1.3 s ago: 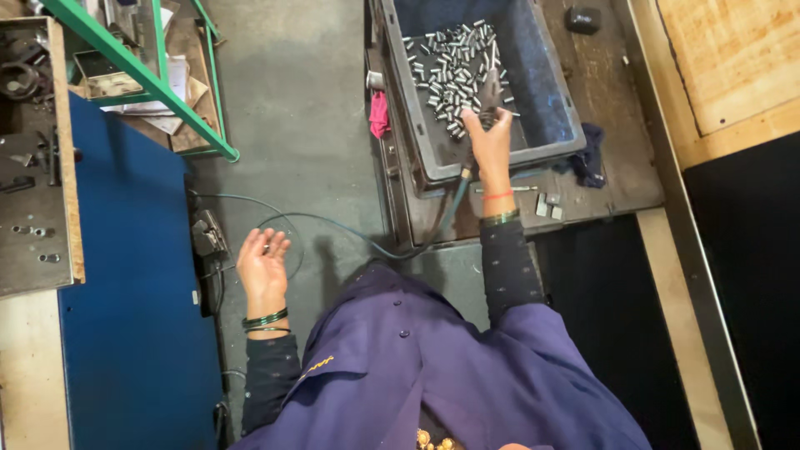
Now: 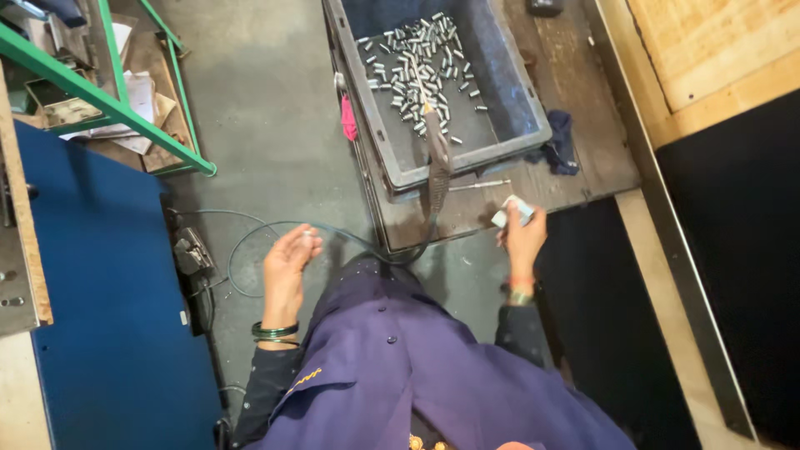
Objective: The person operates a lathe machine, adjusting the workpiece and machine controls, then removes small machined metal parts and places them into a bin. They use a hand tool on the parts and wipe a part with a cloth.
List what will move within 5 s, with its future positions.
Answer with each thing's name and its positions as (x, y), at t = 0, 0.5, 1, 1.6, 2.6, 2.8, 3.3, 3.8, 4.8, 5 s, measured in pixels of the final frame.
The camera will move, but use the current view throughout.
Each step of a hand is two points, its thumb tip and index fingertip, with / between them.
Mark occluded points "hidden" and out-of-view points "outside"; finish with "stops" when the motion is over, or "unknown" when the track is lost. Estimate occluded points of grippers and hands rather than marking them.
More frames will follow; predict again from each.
flat metal snap gauge: (512, 212) (403, 244) (394, 243) (449, 217) (479, 196) stops
small machined metal part: (308, 234) hidden hidden (360, 221) hidden hidden hidden hidden hidden hidden
dark blue cloth: (558, 143) (558, 143) (558, 143) (558, 143) (558, 143) (560, 133) (627, 105) (444, 178) (432, 194) (440, 194)
left hand: (308, 239)/(307, 225) (390, 243)/(395, 230) (398, 253)/(402, 236) (357, 228)/(359, 214) (319, 221)/(327, 210) (302, 240)/(308, 228) (310, 232)/(313, 220) (411, 175)/(422, 175) (405, 183)/(427, 179) (414, 181)/(435, 178)
right hand: (512, 201)/(521, 207) (416, 224)/(414, 222) (406, 225)/(404, 223) (470, 202)/(462, 204) (540, 152)/(566, 141) (536, 132)/(563, 106) (629, 125)/(640, 112) (437, 220)/(436, 199) (440, 202)/(443, 159) (438, 220)/(445, 182)

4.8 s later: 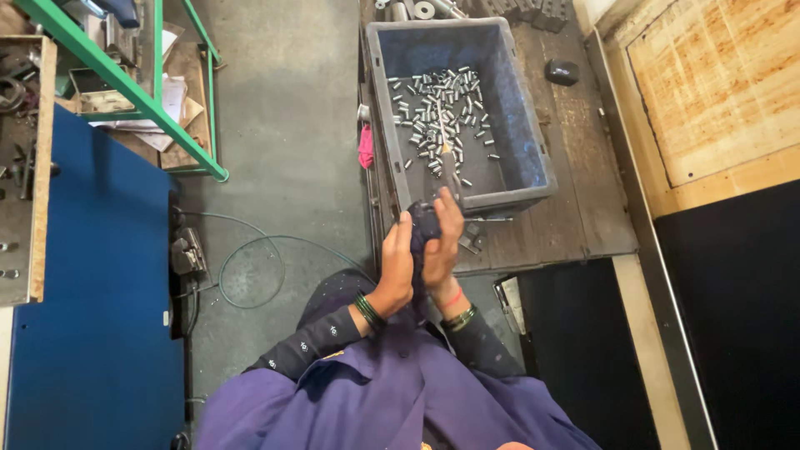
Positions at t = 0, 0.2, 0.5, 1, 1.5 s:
dark blue cloth: (422, 231) (431, 232) (478, 254) (526, 282) (636, 348)
left hand: (402, 218)/(423, 218) (410, 217)/(431, 218) (458, 234)/(477, 235) (498, 264)/(521, 270) (568, 334)/(575, 320)
right hand: (431, 240)/(440, 201) (427, 257)/(438, 222) (498, 254)/(492, 237) (544, 301)/(533, 285) (604, 369)/(632, 364)

